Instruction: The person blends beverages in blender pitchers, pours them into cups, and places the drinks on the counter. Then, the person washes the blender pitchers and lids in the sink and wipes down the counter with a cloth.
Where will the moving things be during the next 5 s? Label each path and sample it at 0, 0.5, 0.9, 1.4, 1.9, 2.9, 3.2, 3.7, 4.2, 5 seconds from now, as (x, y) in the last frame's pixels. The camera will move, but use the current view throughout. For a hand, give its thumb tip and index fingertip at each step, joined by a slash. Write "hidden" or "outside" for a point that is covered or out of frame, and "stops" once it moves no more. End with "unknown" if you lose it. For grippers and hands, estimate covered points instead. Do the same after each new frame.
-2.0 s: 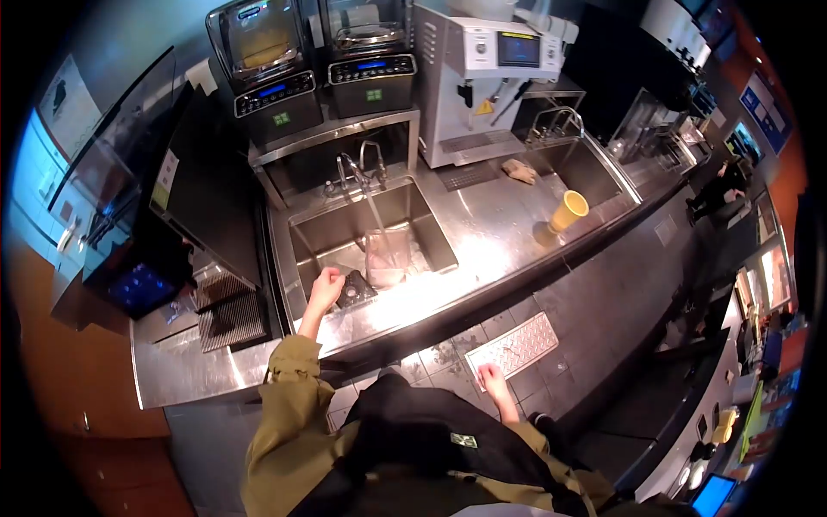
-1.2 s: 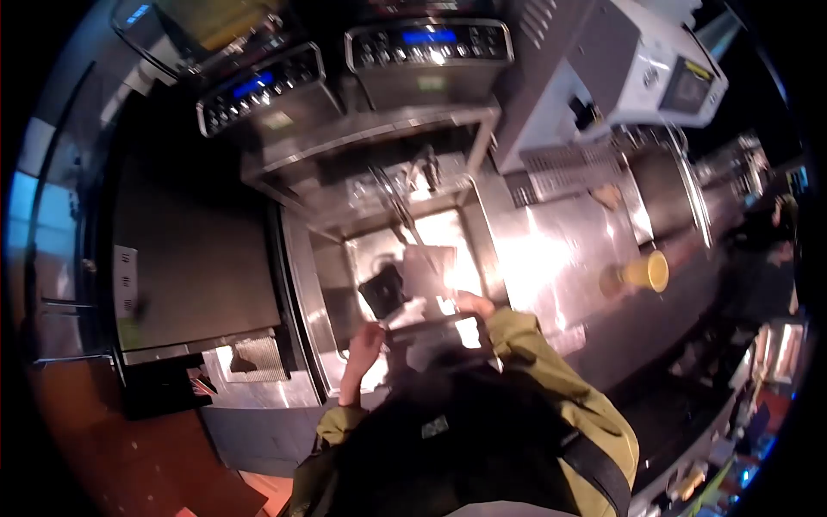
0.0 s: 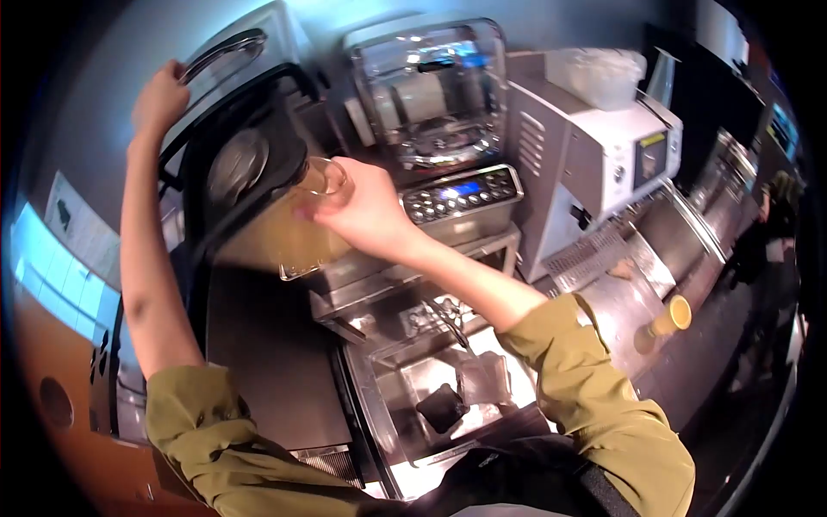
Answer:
yellow paper cup: (669, 318) (669, 318) (669, 318) (669, 318) (669, 318) (674, 318) (619, 354) (568, 373) (558, 372) (552, 372)
blender pitcher with yellow smoothie: (274, 213) (431, 423) (439, 423) (430, 442) (530, 434) (722, 371) (686, 341) (606, 346) (593, 347) (582, 345)
black pitcher lid: (242, 174) (385, 412) (408, 411) (355, 452) (423, 416) (442, 413) stops
clear blender sound cover: (233, 65) (281, 163) (281, 163) (281, 163) (281, 163) hidden hidden hidden hidden hidden
left hand: (173, 86)/(178, 73) (316, 309)/(302, 290) (480, 471)/(465, 462) (346, 465)/(356, 472) (406, 408)/(410, 408) (682, 329)/(667, 300) (630, 367)/(616, 339) (577, 383)/(558, 359) (570, 380)/(551, 355) (566, 381)/(543, 356)
right hand: (301, 213)/(329, 195) (454, 461)/(472, 445) (463, 470)/(483, 467) (461, 481)/(478, 477) (547, 474)/(564, 477) (735, 391)/(744, 388) (711, 357)/(718, 337) (634, 355)/(634, 340) (621, 355)/(614, 344) (610, 353)/(600, 348)

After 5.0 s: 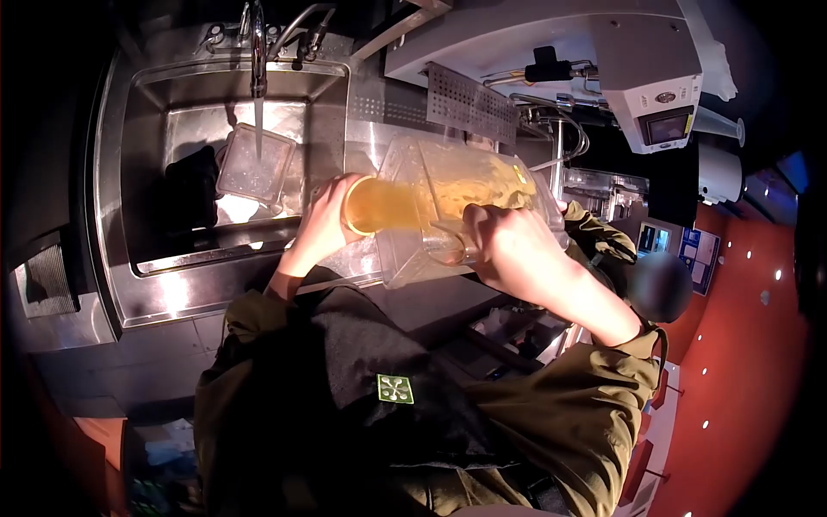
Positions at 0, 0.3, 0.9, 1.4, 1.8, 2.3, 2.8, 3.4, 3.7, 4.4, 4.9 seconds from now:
yellow paper cup: (359, 206) (358, 206) (356, 210) (346, 216) (331, 214) (315, 212) (312, 206) (306, 202) (304, 202) (298, 199) (295, 198)
blender pitcher with yellow smoothie: (455, 207) (457, 212) (456, 215) (442, 218) (424, 215) (391, 203) (376, 192) (361, 196) (358, 202) (363, 184) (350, 185)
left hand: (373, 231)/(363, 177) (373, 231)/(363, 178) (372, 234)/(360, 181) (371, 229)/(360, 184) (362, 225)/(348, 182) (353, 218)/(337, 177) (348, 212)/(331, 171) (343, 210)/(325, 170) (341, 208)/(324, 168) (335, 203)/(317, 167) (332, 200)/(314, 166)
right hand: (490, 251)/(484, 233) (487, 252)/(482, 233) (477, 256)/(482, 240) (468, 254)/(469, 238) (445, 255)/(449, 240) (424, 242)/(424, 231) (414, 236)/(412, 227) (405, 242)/(399, 240) (404, 246)/(398, 245) (409, 226)/(403, 226) (394, 237)/(382, 245)

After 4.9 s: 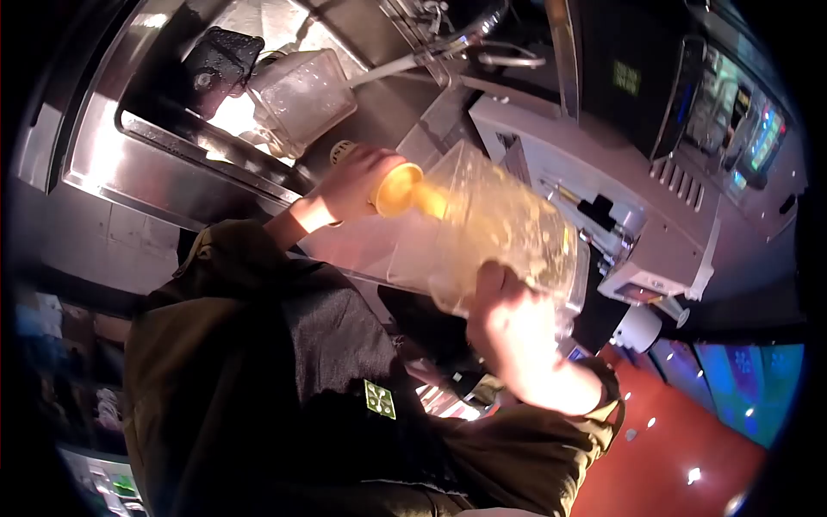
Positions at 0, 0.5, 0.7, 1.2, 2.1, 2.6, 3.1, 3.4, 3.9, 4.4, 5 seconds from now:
yellow paper cup: (392, 187) (387, 179) (387, 178) (383, 172) (381, 171) (377, 169) (407, 277) (343, 402) (347, 474) (328, 481) hidden
blender pitcher with yellow smoothie: (485, 233) (462, 221) (464, 214) (459, 211) (454, 213) (446, 236) (457, 216) (458, 218) (464, 219) stops
left hand: (389, 199)/(402, 160) (384, 197)/(397, 159) (384, 188)/(395, 150) (382, 181)/(390, 145) (382, 189)/(392, 145) (378, 196)/(382, 131) (402, 307)/(408, 243) (362, 389)/(336, 412) (351, 467)/(339, 482) (323, 478)/(326, 481) (261, 447)/(255, 450)
right hand: (495, 295)/(494, 300) (484, 289)/(479, 290) (484, 286)/(485, 290) (483, 284)/(483, 283) (501, 285)/(509, 280) (464, 285)/(473, 282) (456, 257)/(463, 256) (443, 208)/(448, 205) (317, 293)/(316, 289) (324, 354)/(326, 352) (352, 351)/(352, 349)

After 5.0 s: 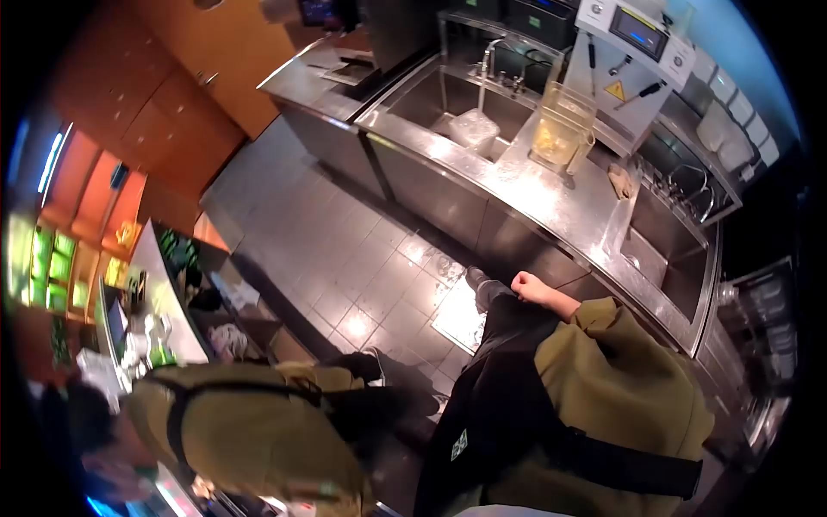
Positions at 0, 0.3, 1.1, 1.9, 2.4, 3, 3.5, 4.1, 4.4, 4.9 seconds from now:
clear blender pitcher: (473, 132) (473, 132) (478, 126) (469, 121) (467, 120) (471, 105) (468, 96) (467, 91) (466, 94) (446, 59)
left hand: (333, 412)/(322, 415) (385, 338)/(375, 339) (370, 73)/(375, 78) (369, 71)/(372, 75) (370, 72)/(374, 76) (371, 69)/(376, 75) (378, 72)/(381, 75) (372, 73)/(375, 77) (375, 70)/(379, 75) (397, 68)/(402, 71)
right hand: (512, 285)/(514, 285) (508, 227)/(505, 229) (471, 137)/(474, 138) (465, 118)/(474, 126) (440, 122)/(445, 123) (478, 98)/(483, 107) (482, 112)/(485, 110) (443, 93)/(450, 89) (438, 101)/(439, 100) (451, 79)/(456, 75)

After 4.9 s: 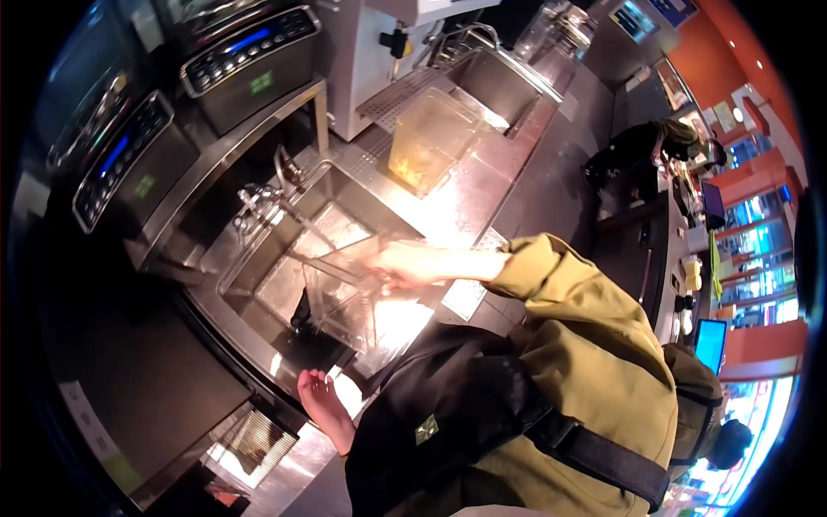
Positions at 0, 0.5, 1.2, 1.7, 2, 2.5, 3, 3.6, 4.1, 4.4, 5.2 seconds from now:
clear blender pitcher: (351, 290) (499, 212) (506, 111) (501, 120) stops
black pitcher lid: (308, 317) (308, 317) (308, 317) (318, 309) (319, 309) (354, 245) (352, 264) (358, 240) (378, 245) stops
black pitcher lid: hidden hidden hidden hidden hidden (307, 304) (307, 304) (319, 302) (336, 289) (346, 237) (341, 257)
left hand: (304, 381)/(306, 371) (332, 338)/(334, 328) (344, 292)/(344, 288) (313, 312)/(303, 306) (329, 330)/(323, 320) (339, 233)/(344, 238) (334, 275)/(341, 272) (319, 308)/(304, 300) (341, 294)/(327, 291) (343, 240)/(340, 243) (339, 258)/(338, 261)
right hand: (388, 286)/(383, 276) (528, 244)/(529, 227) (521, 148)/(525, 146) (390, 259)/(386, 259) (328, 234)/(324, 236) (377, 228)/(371, 232) (374, 254)/(373, 262) (370, 250)/(368, 239) (388, 256)/(384, 246) (392, 252)/(389, 246) (384, 250)/(382, 243)

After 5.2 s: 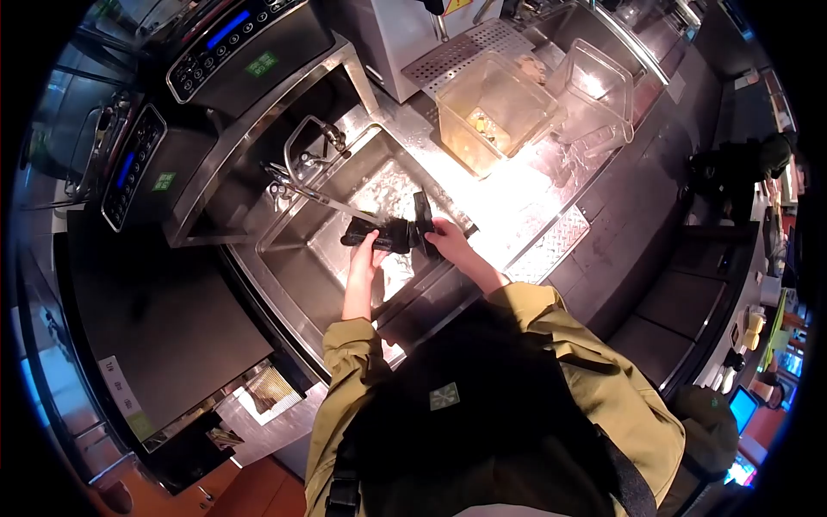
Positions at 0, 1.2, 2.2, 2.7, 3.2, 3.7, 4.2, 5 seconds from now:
blender pitcher with yellow smoothie: (492, 114) (492, 114) (425, 159) (361, 244) (364, 198) (390, 216) (381, 215) (366, 214)
black pitcher lid: (424, 222) (645, 94) (607, 69) stops
black pitcher lid: (377, 234) (347, 285) (331, 304) (312, 298) (312, 304) (325, 287) (326, 298) (335, 303)
left hand: (376, 233)/(377, 236) (348, 291)/(340, 292) (334, 310)/(328, 310) (326, 311)/(321, 310) (331, 319)/(326, 320) (344, 311)/(337, 311) (342, 321)/(335, 318) (339, 319)/(333, 319)
right hand: (424, 234)/(423, 225) (657, 142)/(666, 133) (480, 177)/(476, 158) (391, 233)/(392, 223) (390, 216)/(385, 206) (421, 255)/(427, 232) (411, 249)/(409, 236) (405, 254)/(402, 246)

